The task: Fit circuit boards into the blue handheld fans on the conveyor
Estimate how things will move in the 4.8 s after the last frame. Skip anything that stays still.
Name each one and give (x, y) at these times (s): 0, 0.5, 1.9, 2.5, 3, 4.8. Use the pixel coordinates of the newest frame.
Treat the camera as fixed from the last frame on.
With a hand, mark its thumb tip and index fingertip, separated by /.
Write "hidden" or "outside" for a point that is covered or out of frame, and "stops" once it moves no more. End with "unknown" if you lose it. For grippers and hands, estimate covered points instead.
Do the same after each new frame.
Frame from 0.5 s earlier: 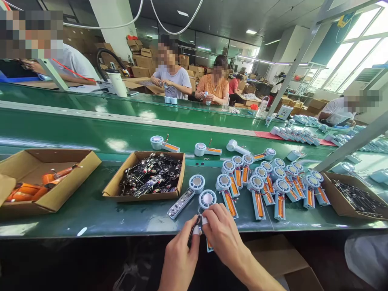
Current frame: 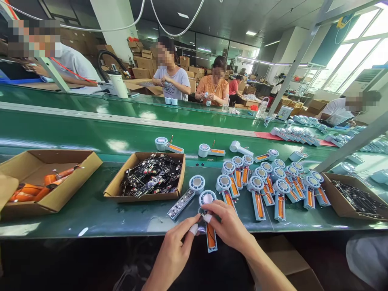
blue handheld fan: (209, 218) (211, 221) (201, 226) (204, 218) (204, 217) (216, 124)
blue handheld fan with circuit board: (188, 196) (188, 196) (188, 196) (188, 196) (188, 196) (206, 124)
black circuit board: (198, 221) (200, 222) (214, 249) (215, 242) (220, 228) hidden
left hand: (194, 226)/(203, 216) (199, 225)/(208, 213) (198, 220)/(204, 212) (203, 224)/(201, 212) (202, 220)/(200, 209) unknown
right hand: (207, 215)/(199, 214) (207, 213)/(202, 216) (201, 239)/(210, 256) (209, 230)/(211, 243) (214, 227)/(213, 214) (205, 140)/(212, 140)

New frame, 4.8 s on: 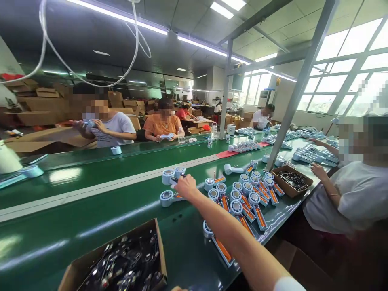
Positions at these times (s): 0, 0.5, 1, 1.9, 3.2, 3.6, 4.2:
blue handheld fan: (181, 174) (206, 174) stops
blue handheld fan with circuit board: (171, 178) (201, 179) stops
blue handheld fan: (174, 197) (174, 197) (178, 195) (174, 278) (192, 268) (195, 273) (189, 267)
blue handheld fan: (214, 183) (214, 183) (214, 178) (201, 252) (205, 237) stops
black circuit board: hidden hidden hidden hidden (122, 241) (143, 260) outside

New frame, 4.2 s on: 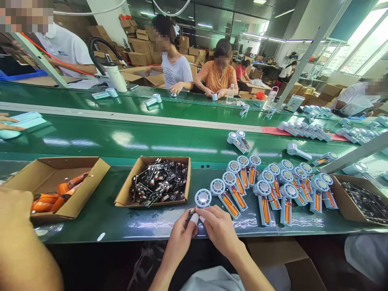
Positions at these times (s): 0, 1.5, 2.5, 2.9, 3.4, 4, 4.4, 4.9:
blue handheld fan: (204, 207) (203, 210) (203, 210) (203, 211) (202, 210) (201, 211) (203, 218) (203, 217)
black circuit board: (192, 218) (190, 224) (186, 225) (185, 222) (189, 220) (190, 221) (192, 222) (188, 220)
left hand: (198, 214)/(200, 214) (193, 224)/(196, 234) (193, 221)/(198, 223) (195, 218)/(193, 227) (191, 222)/(192, 229) (187, 226)/(195, 227) (186, 226)/(196, 226) (185, 225)/(188, 214)
right hand: (204, 216)/(195, 213) (201, 218)/(196, 223) (201, 219)/(198, 223) (199, 220)/(195, 225) (199, 218)/(193, 222) (198, 216)/(195, 221) (200, 217)/(191, 220) (216, 219)/(211, 213)

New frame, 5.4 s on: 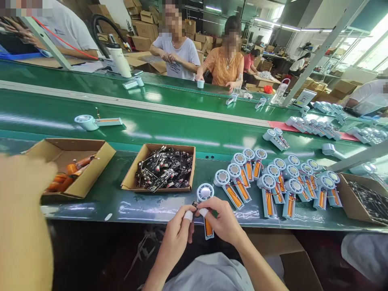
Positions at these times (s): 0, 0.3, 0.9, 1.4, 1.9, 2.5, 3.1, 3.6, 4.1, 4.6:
black circuit board: (193, 209) (195, 210) (194, 212) (195, 214) (193, 212) (190, 215) (191, 214) (194, 217) (195, 217) (221, 229)
left hand: (191, 214)/(196, 212) (198, 212)/(199, 211) (193, 214)/(195, 204) (192, 217)/(199, 206) (190, 216)/(194, 205) (185, 218)/(196, 204) (187, 219)/(192, 207) (190, 224)/(198, 214) (189, 221)/(200, 214) (205, 217)/(205, 211)
right hand: (202, 210)/(195, 210) (203, 214)/(197, 206) (204, 206)/(196, 207) (205, 207)/(198, 209) (209, 204)/(204, 198) (213, 221)/(202, 226) (203, 210)/(198, 210) (204, 213)/(196, 214) (202, 212)/(193, 215) (213, 211)/(211, 211)

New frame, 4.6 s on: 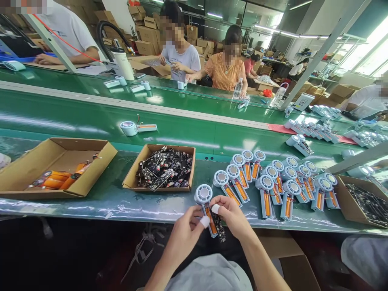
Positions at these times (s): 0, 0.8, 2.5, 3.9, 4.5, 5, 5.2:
blue handheld fan: (207, 209) (203, 205) (206, 197) (203, 189) stops
blue handheld fan: (226, 187) (226, 187) (226, 187) (225, 186) (224, 200) (222, 203) (223, 204)
black circuit board: (219, 227) (225, 208) (209, 205) (199, 194) stops
black circuit board: hidden hidden hidden (187, 179) (202, 205) (219, 227) (210, 217)
left hand: (204, 215)/(204, 210) (204, 204)/(203, 200) (205, 208)/(205, 199) (194, 186)/(187, 173) (207, 212)/(204, 204) (222, 219)/(219, 227) (215, 212)/(211, 216)
right hand: (211, 210)/(210, 209) (218, 208)/(217, 198) (214, 224)/(208, 197) (225, 188)/(224, 190) (226, 209)/(221, 210) (228, 207)/(221, 204) (228, 210)/(219, 208)

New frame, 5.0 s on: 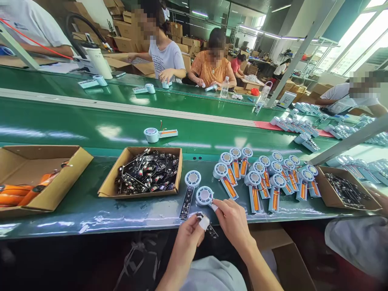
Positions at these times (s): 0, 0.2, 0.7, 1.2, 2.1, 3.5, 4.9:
blue handheld fan: (210, 203) (210, 204) (204, 208) (205, 206) (202, 205) stops
black circuit board: (208, 227) (198, 218) (194, 217) (190, 215) (192, 227) (195, 217) (190, 218)
left hand: (210, 219)/(208, 227) (203, 213)/(200, 217) unknown
right hand: (217, 206)/(210, 203) (217, 209)/(208, 208) (214, 216)/(202, 215) (208, 216)/(199, 216) (205, 213)/(198, 215) (206, 213)/(196, 214) (200, 214)/(191, 216)

